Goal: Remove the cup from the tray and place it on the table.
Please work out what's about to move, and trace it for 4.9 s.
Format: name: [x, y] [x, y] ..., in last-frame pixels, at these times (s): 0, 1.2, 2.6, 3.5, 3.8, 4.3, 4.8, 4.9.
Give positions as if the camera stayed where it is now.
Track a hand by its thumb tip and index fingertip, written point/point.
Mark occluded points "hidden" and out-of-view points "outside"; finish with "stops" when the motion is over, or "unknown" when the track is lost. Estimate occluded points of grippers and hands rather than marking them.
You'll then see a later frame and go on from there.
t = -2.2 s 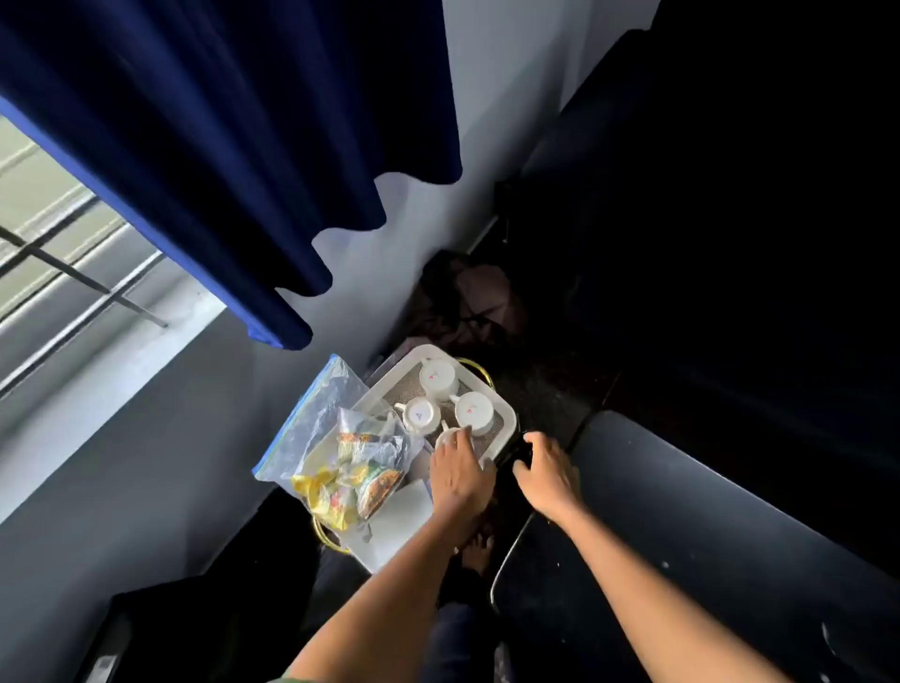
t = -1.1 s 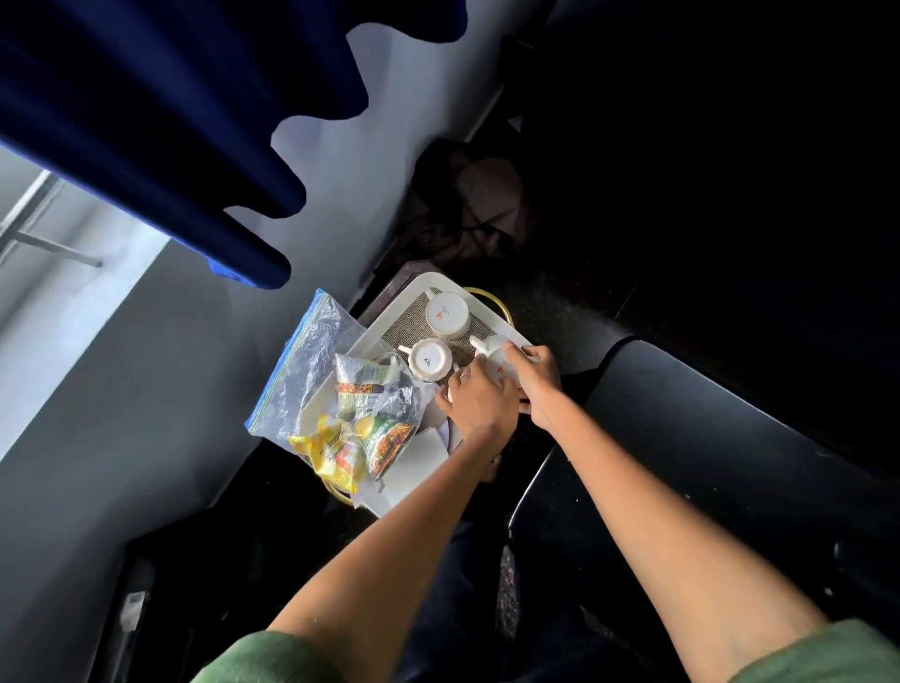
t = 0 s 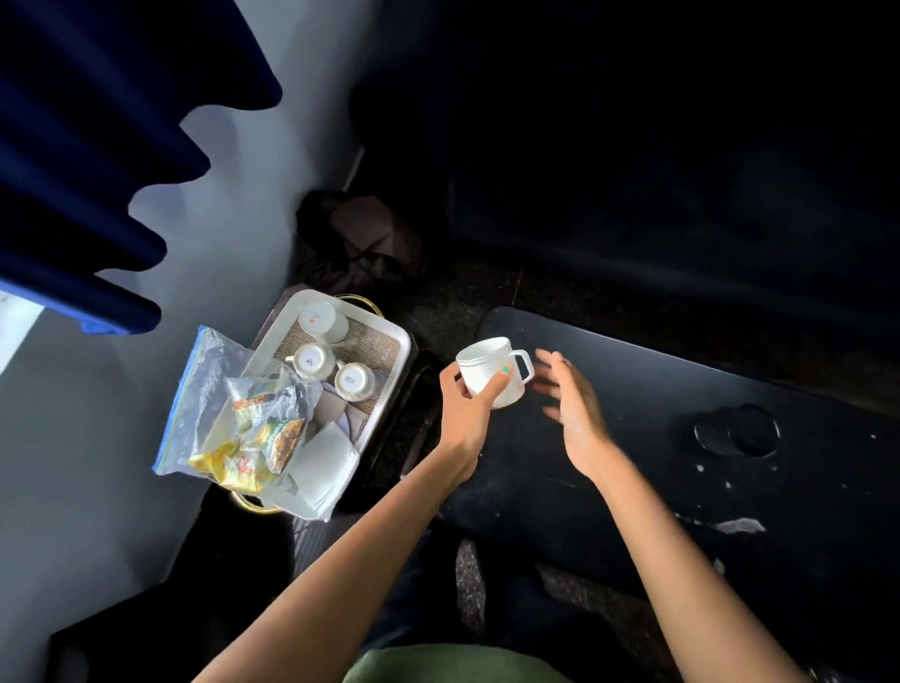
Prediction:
white mug: [491, 372] [570, 394] [559, 401] stops
white mug: [323, 321] [323, 321] [323, 321] [325, 320] [332, 324] [413, 344] [500, 358] [515, 357]
left hand: [510, 376]/[475, 361] [572, 411]/[566, 390] [339, 362]/[334, 347] [314, 332]/[313, 338] [312, 340]/[309, 335] [386, 339]/[430, 366] [490, 344]/[496, 360] [513, 348]/[503, 352]
right hand: [551, 356]/[530, 351] [576, 414]/[587, 380] [392, 351]/[391, 353] [335, 319]/[343, 327] [350, 327]/[347, 331] [440, 355]/[427, 356] [537, 383]/[558, 348] [556, 368]/[576, 333]

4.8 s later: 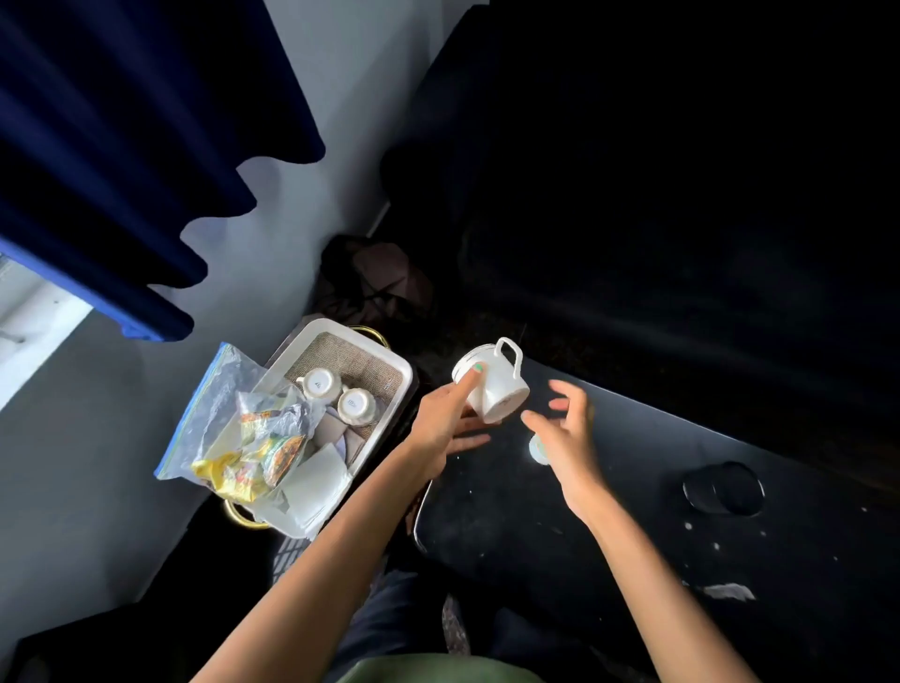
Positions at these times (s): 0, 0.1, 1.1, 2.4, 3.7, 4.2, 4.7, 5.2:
white mug: [491, 382] [504, 382] [607, 464] [616, 480] stops
small white teacup: [356, 407] [356, 407] [356, 407] [356, 407] [353, 400] [352, 407] [381, 417] [441, 455]
left hand: [483, 369]/[488, 387] [503, 374]/[495, 380] [612, 494]/[597, 437] [597, 511]/[590, 473] [353, 425]/[338, 412] [343, 440]/[343, 417] [360, 414]/[386, 425] [453, 463]/[440, 440]
right hand: [524, 410]/[545, 381] [541, 396]/[561, 366] [600, 498]/[617, 443] [616, 505]/[633, 466] [356, 415]/[359, 377] [341, 419]/[352, 388] [362, 432]/[385, 399] [457, 444]/[453, 421]

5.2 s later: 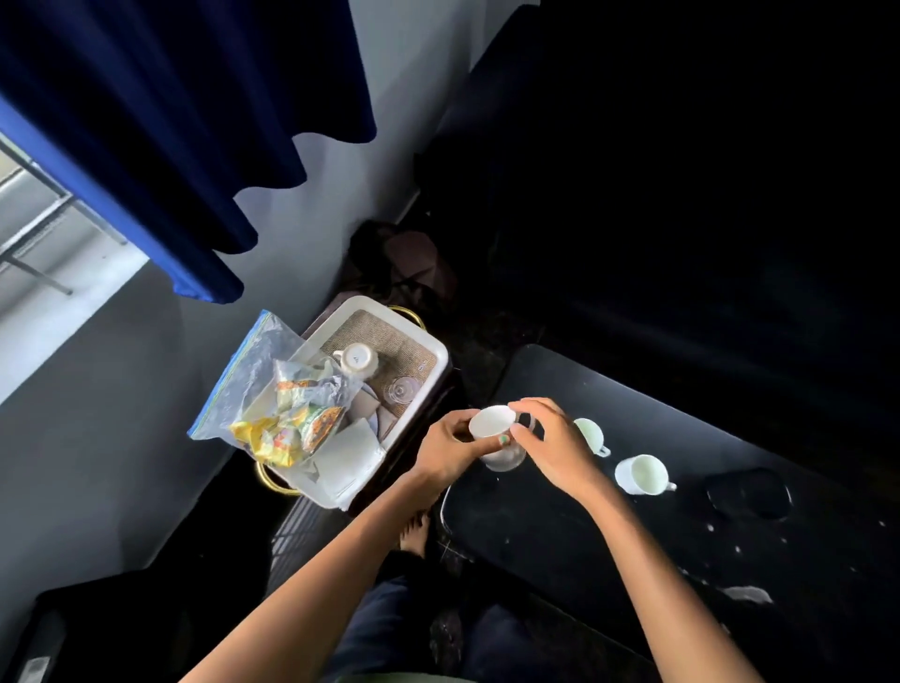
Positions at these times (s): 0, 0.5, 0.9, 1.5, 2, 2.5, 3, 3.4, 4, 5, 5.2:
small white teacup: [496, 434] [548, 465] [569, 496] stops
small white teacup: [359, 360] [359, 360] [359, 360] [359, 360] [359, 360] [359, 360] [358, 357] [367, 369] [404, 387] [533, 441] [577, 464]
left hand: [509, 442]/[492, 420] [559, 494]/[551, 440] [564, 516]/[576, 461] [557, 521]/[559, 472] [564, 499]/[564, 472] [433, 445]/[436, 430] [376, 397]/[380, 380] [384, 399]/[373, 380] [385, 389]/[404, 396] [537, 473]/[520, 415] [577, 494]/[560, 435]
right hand: [513, 424]/[508, 402] [550, 497]/[562, 431] [563, 527]/[583, 475] [572, 517]/[581, 483] [573, 509]/[579, 485] [486, 466]/[478, 467] [378, 372]/[362, 340] [370, 378]/[360, 348] [389, 403]/[414, 377] [527, 478]/[525, 408] [565, 499]/[563, 447]

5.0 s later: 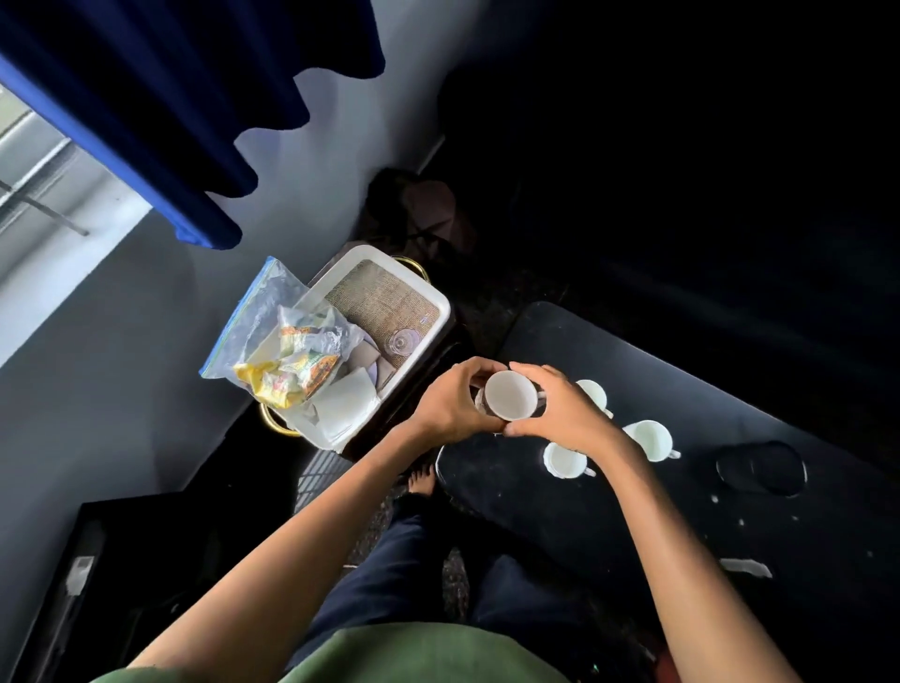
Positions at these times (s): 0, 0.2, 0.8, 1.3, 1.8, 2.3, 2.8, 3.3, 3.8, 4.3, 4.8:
white mug: [591, 397] [591, 397] [591, 397] [591, 397] [591, 397] [590, 395] [602, 366] stops
white mug: [648, 441] [648, 441] [648, 441] [648, 441] [648, 441] [648, 441] [648, 441] [648, 441] [648, 442] [657, 406] [662, 399]
small white teacup: [509, 396] [550, 421] [647, 500] [639, 493] [654, 485] stops
left hand: [514, 428]/[504, 370] [555, 452]/[546, 392] [631, 524]/[638, 468] [619, 518]/[626, 475] [575, 443]/[577, 401] [566, 441]/[580, 397] [580, 413]/[593, 371] [598, 450]/[620, 415] [608, 473]/[636, 442] [622, 438]/[645, 406] [620, 444]/[638, 407]
right hand: [504, 433]/[511, 363] [542, 456]/[546, 404] [626, 528]/[646, 480] [621, 524]/[636, 485] [606, 460]/[619, 423] [584, 446]/[601, 409] [599, 413]/[615, 379] [627, 454]/[642, 431] [627, 489]/[654, 467] [639, 442]/[662, 424] [635, 450]/[659, 427]

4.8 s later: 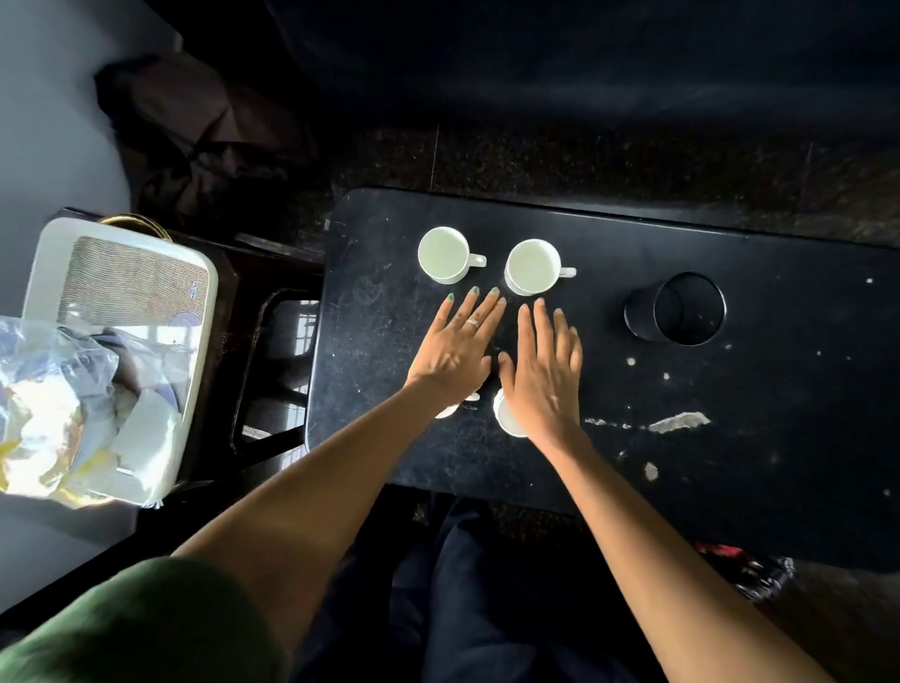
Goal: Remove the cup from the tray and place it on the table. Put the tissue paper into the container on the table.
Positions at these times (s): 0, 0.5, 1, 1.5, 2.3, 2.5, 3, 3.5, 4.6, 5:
small white teacup: [449, 406] [438, 393] [433, 381] [431, 336] stops
small white teacup: [513, 411] [513, 411] [513, 411] [513, 411] [516, 414] [517, 408] [520, 358] [525, 352] stops
left hand: [489, 353]/[498, 295] [412, 471]/[419, 409] [416, 453]/[418, 394] [413, 401]/[411, 344] [473, 469]/[503, 422] [473, 457]/[499, 408] [479, 417]/[500, 362] [465, 449]/[484, 396] [170, 505]/[136, 460] [146, 493]/[138, 452]
right hand: [505, 356]/[530, 313] [454, 477]/[455, 421] [440, 458]/[447, 400] [425, 409]/[438, 355] [521, 499]/[530, 443] [519, 494]/[526, 436] [512, 434]/[524, 380] [504, 448]/[508, 397] [155, 470]/[165, 434] [151, 432]/[180, 414]

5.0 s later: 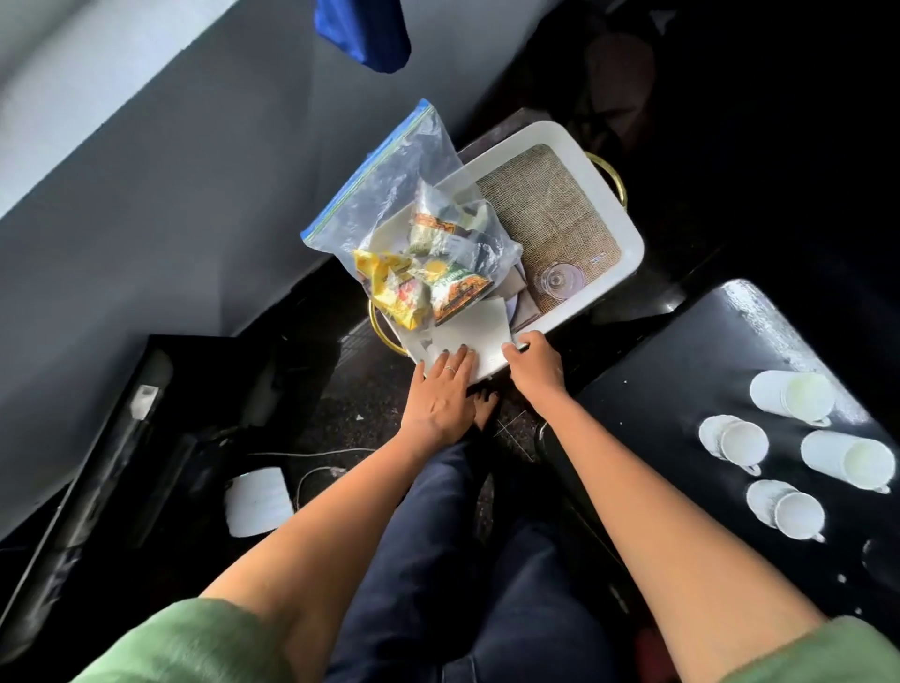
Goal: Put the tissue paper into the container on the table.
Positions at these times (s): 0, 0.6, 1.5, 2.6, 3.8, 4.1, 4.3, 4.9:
white tissue paper stack: [471, 338] [490, 345] [790, 470] outside outside outside outside outside
left hand: [482, 393]/[472, 346] [483, 401]/[476, 353] [775, 490]/[765, 472] outside outside outside outside outside
right hand: [505, 345]/[515, 342] [520, 363]/[520, 349] [852, 552]/[844, 519] outside outside outside outside outside

